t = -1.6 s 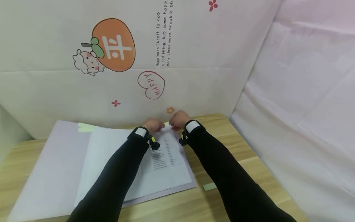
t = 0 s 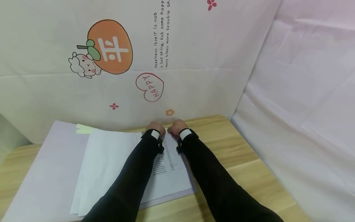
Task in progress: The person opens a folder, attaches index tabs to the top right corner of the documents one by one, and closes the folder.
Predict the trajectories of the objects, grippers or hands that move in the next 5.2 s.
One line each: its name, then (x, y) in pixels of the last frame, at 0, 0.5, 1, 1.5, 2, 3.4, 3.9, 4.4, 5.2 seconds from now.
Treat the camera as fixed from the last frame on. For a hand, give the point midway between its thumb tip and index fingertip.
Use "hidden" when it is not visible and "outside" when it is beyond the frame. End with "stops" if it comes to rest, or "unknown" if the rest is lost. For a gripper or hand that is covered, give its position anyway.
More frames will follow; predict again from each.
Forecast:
bunch of white printed pages: (105, 165) (105, 165) (105, 165) (105, 165) (105, 165) (105, 165) (105, 165) (108, 169) (111, 159)
right hand: (175, 133) (184, 121) (169, 131) (174, 132) (174, 163) (173, 168) (174, 168) (125, 193) (116, 182)

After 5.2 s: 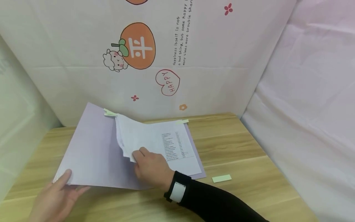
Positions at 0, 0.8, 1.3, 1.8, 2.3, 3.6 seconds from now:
lavender folder: (129, 152) (131, 153) (132, 153) (131, 153) (131, 153) (170, 151)
bunch of white printed pages: (136, 141) (160, 144) (170, 148) (168, 152) (168, 152) hidden
left hand: (79, 163) (81, 164) (83, 164) (83, 164) (87, 166) (155, 163)
right hand: (139, 161) (178, 148) (193, 157) (178, 161) (176, 165) (206, 137)

